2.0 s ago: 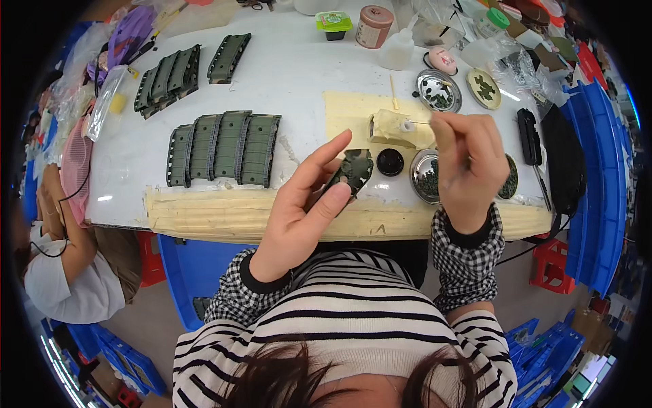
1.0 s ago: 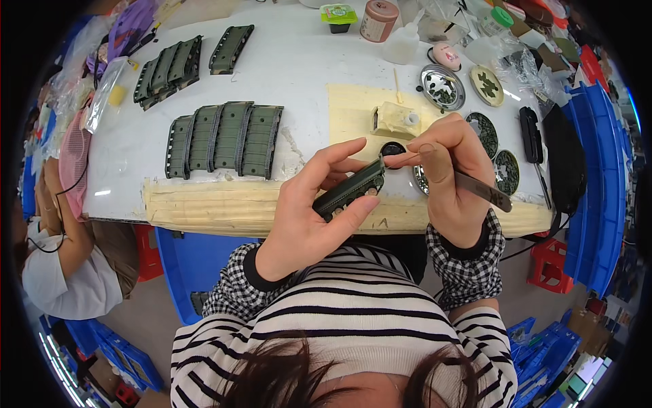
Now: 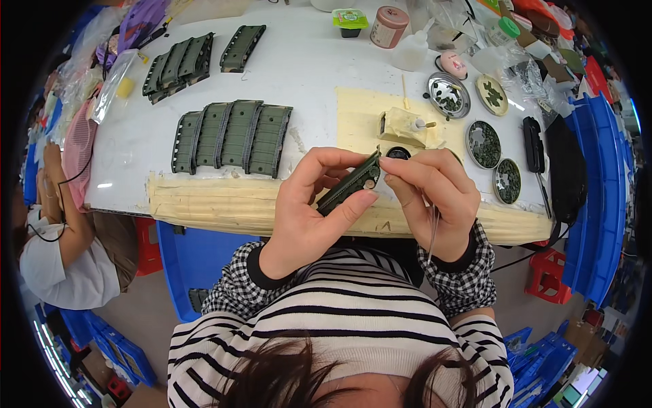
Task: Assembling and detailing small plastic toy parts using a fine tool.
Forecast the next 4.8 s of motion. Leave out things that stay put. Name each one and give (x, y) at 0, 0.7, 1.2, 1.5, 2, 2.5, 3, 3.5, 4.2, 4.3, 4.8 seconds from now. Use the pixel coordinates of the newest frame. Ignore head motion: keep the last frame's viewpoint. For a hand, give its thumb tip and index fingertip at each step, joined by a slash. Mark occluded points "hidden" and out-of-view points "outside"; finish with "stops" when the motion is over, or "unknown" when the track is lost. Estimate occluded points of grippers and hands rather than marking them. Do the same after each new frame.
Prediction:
green toy tank hull: (349, 185) (350, 190) (314, 149) (313, 139) (307, 139) stops
green toy tank hull: (241, 48) (241, 48) (241, 48) (241, 48) (246, 45) (230, 125) (339, 185) (352, 193) (366, 197) (374, 198) (377, 209)
metal tweezers: (434, 219) (428, 232) (458, 222) (463, 224) (486, 237) (473, 199) (474, 185) (478, 188) (483, 199) (472, 208) (455, 216)
left hand: (370, 198)/(358, 158) (369, 202)/(365, 175) (331, 167)/(307, 113) (321, 154)/(308, 120) (264, 38)/(239, 13) (238, 123)/(223, 63) (338, 168)/(340, 133) (350, 179)/(366, 178) (373, 182)/(384, 189) (387, 186)/(395, 191) (365, 169)/(374, 202)
right hand: (389, 181)/(389, 161) (391, 184)/(392, 165) (421, 182)/(422, 168) (426, 185)/(426, 175) (526, 259)/(448, 188) (455, 187)/(454, 168) (448, 177)/(447, 172) (449, 176)/(446, 172) (443, 186)/(439, 178) (429, 197)/(426, 185) (419, 217)/(409, 192)

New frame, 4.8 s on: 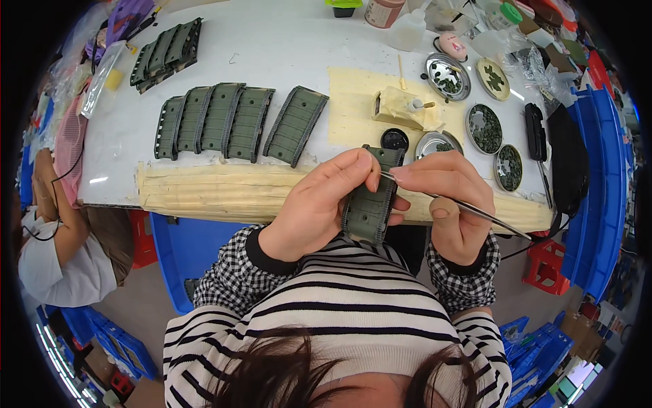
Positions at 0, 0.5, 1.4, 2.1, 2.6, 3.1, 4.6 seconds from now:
green toy tank hull: (372, 194) (371, 194) (321, 169) (324, 157) (324, 158) (322, 158) (334, 165)
metal tweezers: (456, 203) (453, 203) (446, 161) (455, 212) (451, 205) (442, 218) (443, 243)
left hand: (359, 151)/(369, 187) (357, 151)/(372, 185) (325, 164)/(332, 122) (321, 141)/(320, 116) (322, 142)/(323, 118) (325, 144)/(319, 121) (328, 148)/(334, 121)
right hand: (417, 203)/(406, 175) (412, 195)/(398, 173) (412, 145)/(408, 142) (420, 199)/(402, 181) (407, 194)/(394, 175) (395, 201)/(386, 179) (399, 241)/(389, 207)

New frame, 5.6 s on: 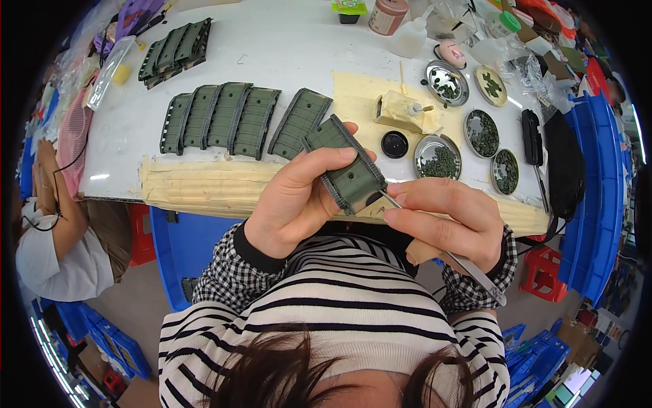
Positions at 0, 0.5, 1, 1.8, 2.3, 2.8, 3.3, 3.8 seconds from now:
green toy tank hull: (344, 165) (344, 161) (342, 162) (329, 155) (347, 161) (354, 160) (357, 168) (360, 174)
metal tweezers: (444, 250) (444, 244) (440, 240) (506, 190) (504, 180) (485, 177) (469, 171) (474, 169)
left hand: (344, 150)/(354, 130) (339, 144)/(353, 123) (341, 148)/(350, 125) (333, 151)/(335, 121) (353, 163)/(339, 112) (352, 151)/(344, 107) (341, 148)/(357, 161) (347, 152)/(361, 167)
right hand: (398, 250)/(396, 210) (397, 245)/(395, 201) (394, 247)/(389, 202) (491, 172)/(480, 166) (482, 163)/(478, 159) (456, 165)/(455, 159) (443, 162)/(443, 159) (449, 160)/(448, 159)

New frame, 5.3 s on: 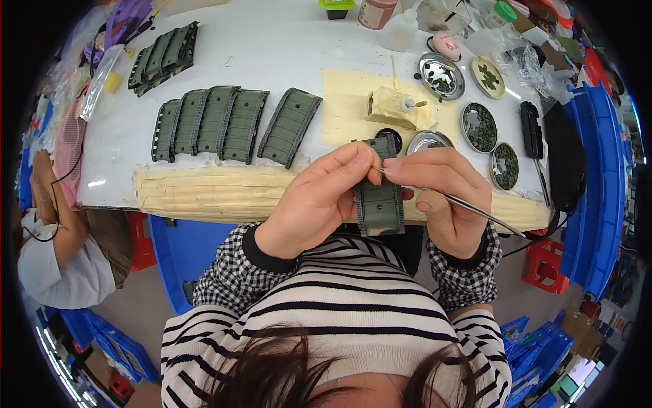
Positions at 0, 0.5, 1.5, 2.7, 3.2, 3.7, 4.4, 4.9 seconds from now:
green toy tank hull: (378, 186) (375, 183) (304, 148) (325, 136) (323, 134) (322, 132) (338, 116) (325, 125)
metal tweezers: (453, 200) (453, 196) (441, 158) (447, 196) (442, 190) (438, 196) (446, 211) (472, 235)
left hand: (357, 144)/(374, 175) (358, 145)/(374, 174) (307, 145)/(302, 111) (320, 120)/(330, 104) (323, 118)/(335, 111) (324, 117)/(336, 111) (332, 99)/(356, 80) (294, 106)/(329, 77)
right hand: (399, 202)/(394, 170) (400, 194)/(392, 170) (407, 143)/(403, 141) (409, 187)/(386, 168) (406, 180)/(384, 164) (397, 181)/(379, 169) (429, 223)/(399, 160) (424, 244)/(442, 224)

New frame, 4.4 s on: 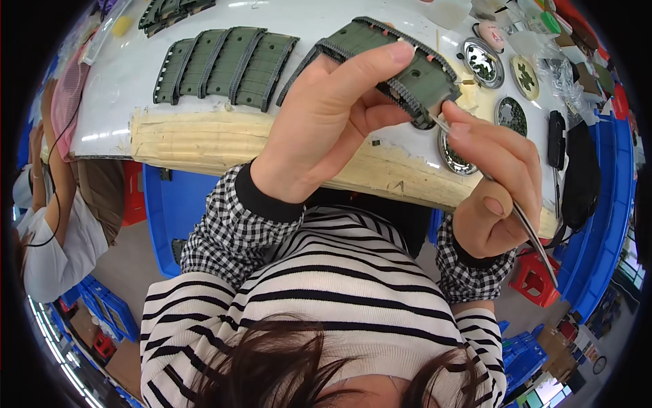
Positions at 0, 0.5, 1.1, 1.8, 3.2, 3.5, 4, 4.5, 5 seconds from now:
green toy tank hull: (389, 69) (372, 76) (368, 69) (391, 63) (369, 56) (380, 60) (391, 76) (424, 144) (394, 158)
metal tweezers: (504, 199) (514, 231) (540, 289) (491, 249) hidden (580, 282) (504, 186) (508, 182) (547, 218)
left hand: (390, 47)/(413, 38) (345, 44)/(383, 29) (295, 37)/(364, 34) (325, 25)/(405, 41) (313, 23)/(400, 50) (326, 23)/(409, 54) (333, 31)/(406, 59) (369, 96)/(407, 70) (394, 158)/(411, 118)
right hand: (492, 207)/(455, 131) (464, 231)/(496, 212) (529, 346)/(570, 249) (427, 246)/(475, 181) outside/(560, 402) (581, 321)/(597, 252) (463, 202)/(468, 134) (412, 190)/(497, 170) (542, 153)/(548, 147)

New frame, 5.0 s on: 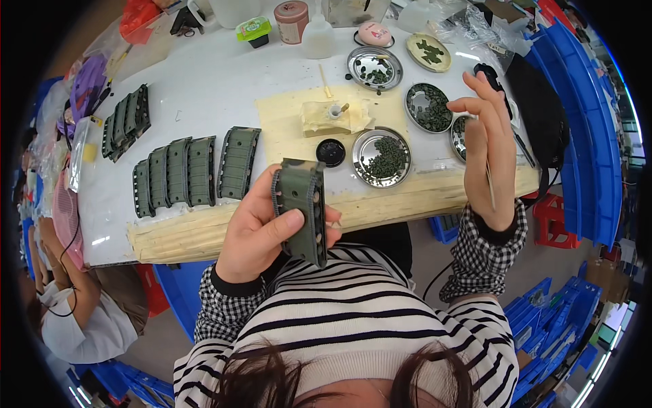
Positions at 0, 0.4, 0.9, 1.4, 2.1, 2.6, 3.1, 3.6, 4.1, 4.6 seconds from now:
green toy tank hull: (302, 210) (284, 190) (283, 184) (286, 181) (276, 181) (297, 188) (297, 190) (297, 190) (300, 197) (286, 192)
metal tweezers: (490, 184) (481, 140) (466, 95) (398, 169) (363, 222) (356, 205) (350, 217) (360, 224) (364, 237) (495, 151)
left hand: (296, 213)/(308, 168) (290, 200)/(282, 161) (289, 193)/(277, 153) (282, 172)/(294, 149) (286, 185)/(287, 160) (300, 200)/(273, 138) (308, 202)/(275, 141) (302, 198)/(277, 141) (305, 206)/(279, 149) (292, 197)/(274, 142)
right hand: (453, 124)/(459, 112) (422, 106)/(434, 104) (434, 91)/(437, 87) (324, 164)/(317, 151) (316, 182)/(310, 168) (326, 157)/(320, 143) (334, 164)/(321, 149) (332, 175)/(321, 154) (330, 185)/(317, 160) (475, 143)/(479, 137)

